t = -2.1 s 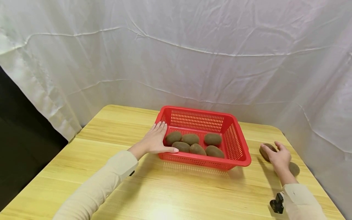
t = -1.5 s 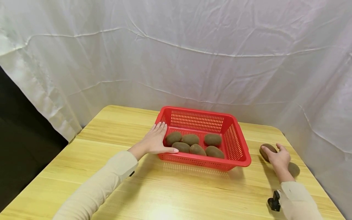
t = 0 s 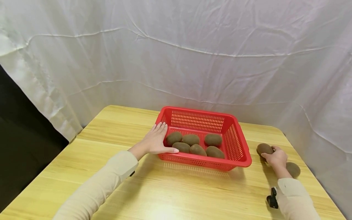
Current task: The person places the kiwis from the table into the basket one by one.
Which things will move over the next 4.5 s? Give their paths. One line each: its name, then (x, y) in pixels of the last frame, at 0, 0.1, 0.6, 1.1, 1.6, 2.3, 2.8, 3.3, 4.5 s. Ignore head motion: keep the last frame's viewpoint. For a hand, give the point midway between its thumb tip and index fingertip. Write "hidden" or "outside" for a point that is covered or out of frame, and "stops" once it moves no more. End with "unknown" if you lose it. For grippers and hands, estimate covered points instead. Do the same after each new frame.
brown kiwi: (266, 152) (266, 152) (264, 150) (263, 147) (264, 144) (259, 135) (256, 131) (251, 130) (238, 134)
right hand: (270, 150) (269, 150) (268, 148) (267, 146) (269, 142) (264, 133) (259, 130) (255, 129) (243, 133)

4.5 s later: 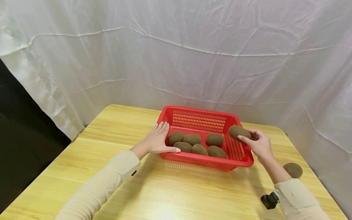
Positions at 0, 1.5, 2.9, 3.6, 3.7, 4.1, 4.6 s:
brown kiwi: (240, 134) (226, 148) stops
right hand: (245, 133) (241, 134) (275, 138) (290, 147) (292, 149) (298, 154) (302, 162)

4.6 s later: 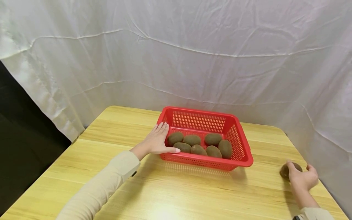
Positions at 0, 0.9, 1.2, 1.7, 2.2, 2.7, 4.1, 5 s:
brown kiwi: (290, 171) (293, 170) (291, 169) (291, 169) (290, 168) (283, 157) (270, 140) (257, 131)
right hand: (301, 162) (295, 168) (293, 168) (294, 168) (292, 167) (283, 157) (273, 139) (259, 129)

